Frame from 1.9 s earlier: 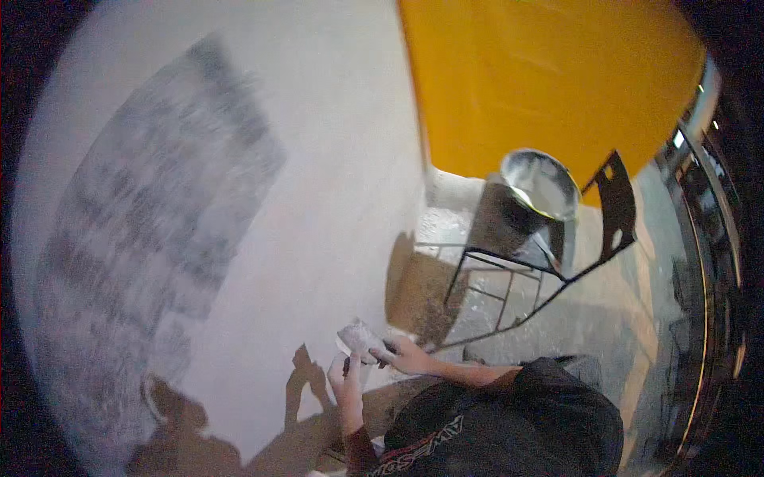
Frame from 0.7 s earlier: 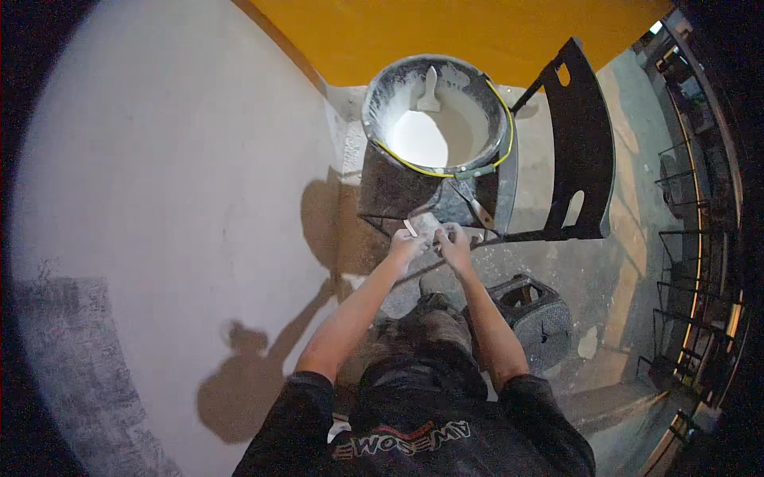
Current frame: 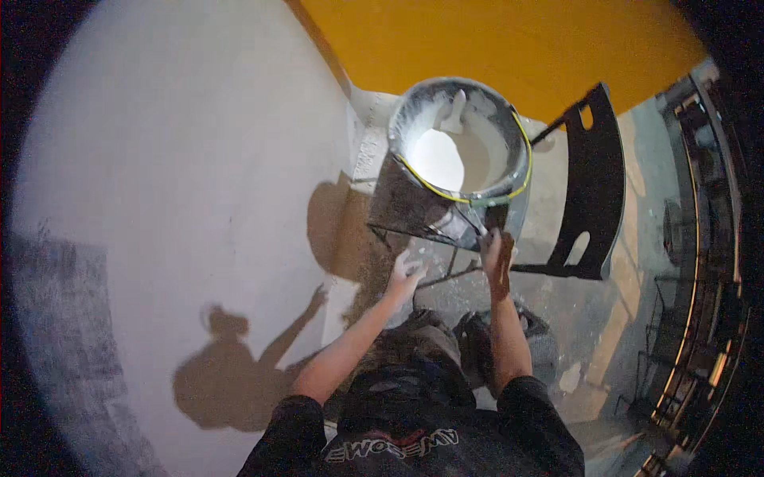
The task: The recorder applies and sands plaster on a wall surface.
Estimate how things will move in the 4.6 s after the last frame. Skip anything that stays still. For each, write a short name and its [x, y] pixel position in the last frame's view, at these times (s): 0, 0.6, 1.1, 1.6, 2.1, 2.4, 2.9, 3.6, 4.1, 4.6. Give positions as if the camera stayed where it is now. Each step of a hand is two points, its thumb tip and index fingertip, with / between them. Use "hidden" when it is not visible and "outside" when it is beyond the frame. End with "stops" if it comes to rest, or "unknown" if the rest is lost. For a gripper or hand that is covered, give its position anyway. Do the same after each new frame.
metal putty knife with dark handle: [476, 223] [248, 364] [207, 423] [151, 415] [150, 386] [151, 380] [147, 381] stops
left hand: [424, 267]/[409, 253] [256, 353]/[258, 341] [191, 459]/[188, 448] [166, 439]/[148, 433] [163, 402]/[149, 391] [162, 390]/[148, 381] [156, 385]/[147, 379] stops
right hand: [483, 239]/[492, 235] [274, 368]/[264, 357] [219, 422]/[228, 419] [171, 421]/[167, 412] [177, 381]/[167, 369] [175, 375]/[165, 362] [173, 376]/[163, 369] [167, 375]/[156, 371] [168, 372]/[164, 366] [170, 375]/[168, 368]

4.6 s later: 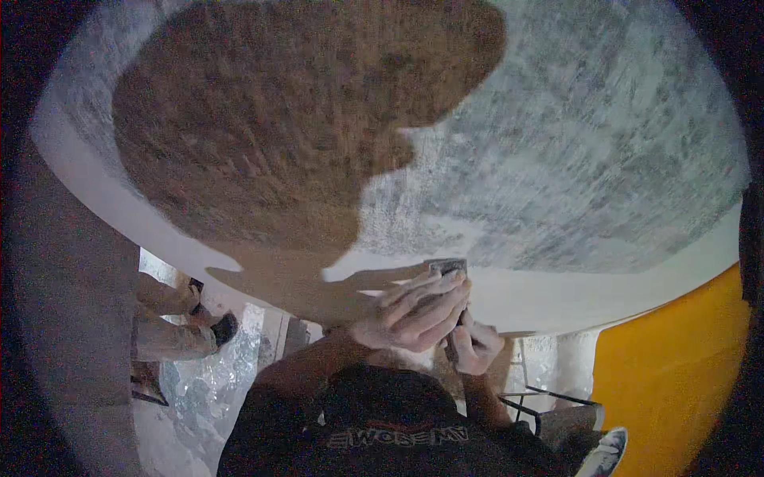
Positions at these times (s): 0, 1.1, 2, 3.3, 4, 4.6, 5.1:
metal putty knife with dark handle: [450, 284] [458, 269] [456, 271] [454, 231] [455, 227] [463, 247] [456, 255]
left hand: [444, 312]/[459, 295] [455, 301]/[469, 287] [453, 301]/[462, 283] [458, 274]/[471, 257] [455, 272]/[466, 254] [466, 285]/[477, 272] [458, 298]/[469, 280]
right hand: [457, 335]/[455, 316] [467, 316]/[457, 314] [468, 325]/[460, 330] [466, 301]/[460, 306] [465, 298]/[461, 300] [473, 313]/[465, 317] [470, 314]/[461, 321]

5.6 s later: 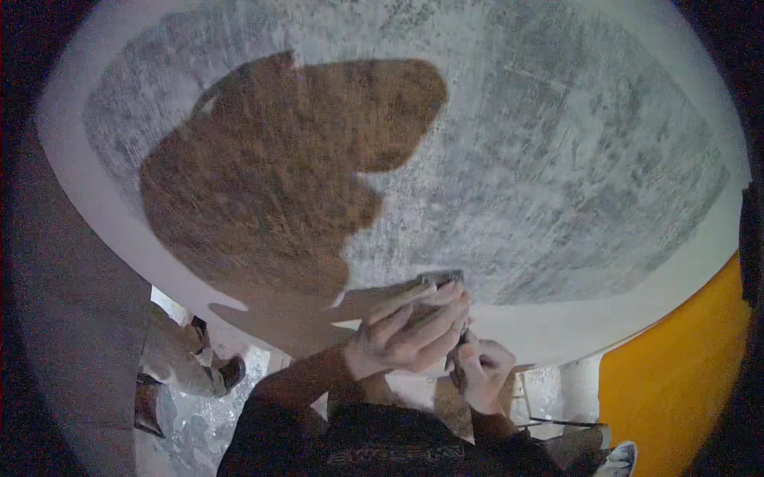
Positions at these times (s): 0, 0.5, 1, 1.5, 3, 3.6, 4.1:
metal putty knife with dark handle: [446, 291] [458, 298] [441, 297] [486, 327] [470, 309] [467, 313] [474, 293]
left hand: [449, 322]/[455, 310] [461, 333]/[470, 319] [449, 339]/[454, 316] [464, 366]/[466, 338] [456, 331]/[454, 348] [453, 335]/[464, 351] [467, 349]/[472, 331]
right hand: [462, 348]/[452, 361] [470, 354]/[462, 365] [457, 348]/[450, 361] [478, 358]/[469, 345] [471, 301]/[471, 317] [472, 303]/[473, 318] [480, 285]/[483, 316]

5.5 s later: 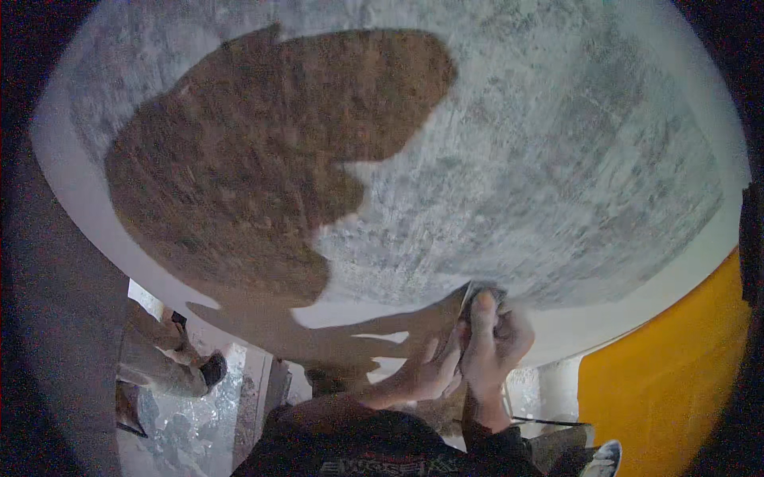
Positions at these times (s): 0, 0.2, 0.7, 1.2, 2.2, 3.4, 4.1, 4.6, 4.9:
metal putty knife with dark handle: [476, 305] [476, 295] [458, 316] [461, 287] [463, 301] [462, 302] [469, 300] [477, 307] [482, 308]
left hand: [455, 346]/[465, 321] [458, 355]/[464, 327] [452, 334]/[464, 330] [456, 355]/[456, 326] [448, 360]/[459, 348] [443, 333]/[440, 366] [448, 346]/[457, 350] [461, 336]/[467, 361] [464, 336]/[473, 357]
right hand: [481, 304]/[478, 327] [484, 288]/[480, 311] [463, 307]/[459, 321] [465, 289]/[460, 309] [471, 294]/[467, 317] [468, 292]/[459, 307] [474, 292]/[469, 312] [484, 293]/[480, 310] [492, 288]/[487, 309]

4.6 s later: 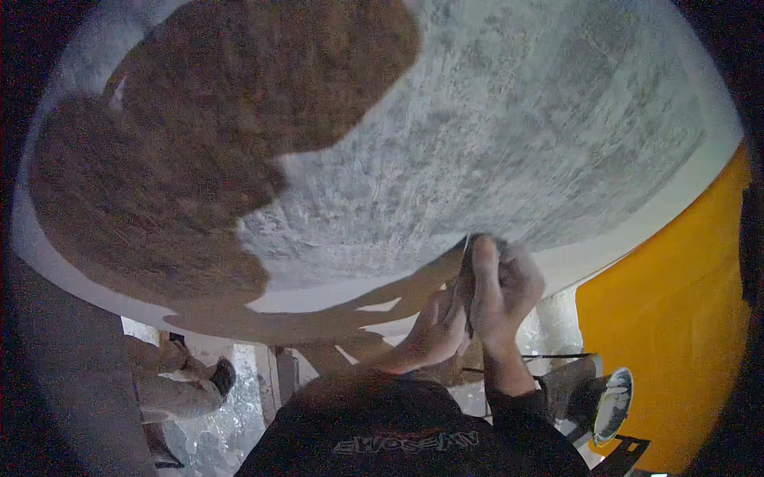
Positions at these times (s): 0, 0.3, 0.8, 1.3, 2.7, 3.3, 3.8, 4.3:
metal putty knife with dark handle: [476, 260] [481, 260] [439, 274] [469, 248] [450, 281] [442, 283] [448, 252] [431, 279]
left hand: [464, 292]/[474, 315] [466, 290]/[478, 310] [433, 297]/[438, 301] [463, 312]/[461, 287] [455, 313]/[460, 302] [434, 300]/[445, 329] [433, 306]/[447, 320] [428, 286]/[447, 311]
right hand: [483, 245]/[481, 263] [492, 239]/[488, 261] [441, 263]/[438, 280] [470, 245]/[468, 266] [456, 261]/[456, 283] [453, 259]/[449, 283] [446, 244]/[446, 267] [438, 258]/[441, 286]

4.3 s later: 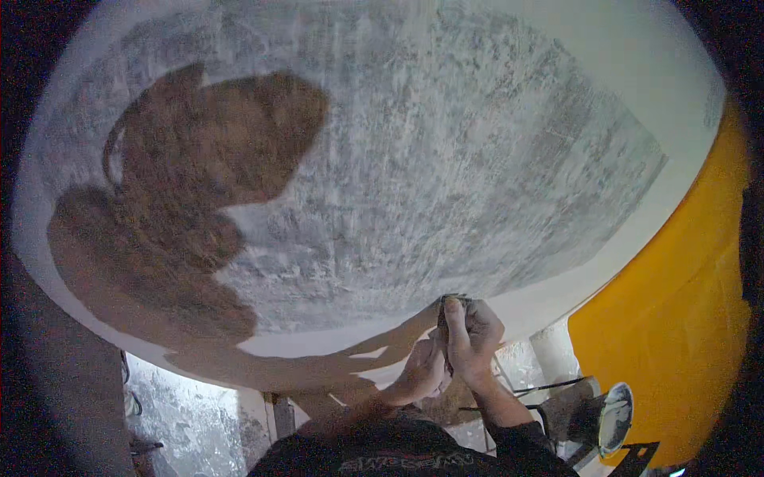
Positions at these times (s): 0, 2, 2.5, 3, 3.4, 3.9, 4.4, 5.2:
metal putty knife with dark handle: [448, 315] [451, 321] [477, 289] [464, 310] [466, 297] [506, 249] [489, 354] [422, 356]
left hand: [443, 322]/[460, 342] [453, 339]/[459, 353] [473, 333]/[478, 327] [471, 322]/[476, 343] [470, 338]/[471, 327] [485, 300]/[484, 283] [402, 383]/[403, 377] [416, 338]/[407, 352]
right hand: [456, 295]/[460, 319] [465, 303]/[465, 322] [485, 280]/[482, 304] [474, 293]/[472, 311] [481, 281]/[476, 299] [541, 220]/[521, 233] [490, 356]/[471, 356] [426, 379]/[420, 370]

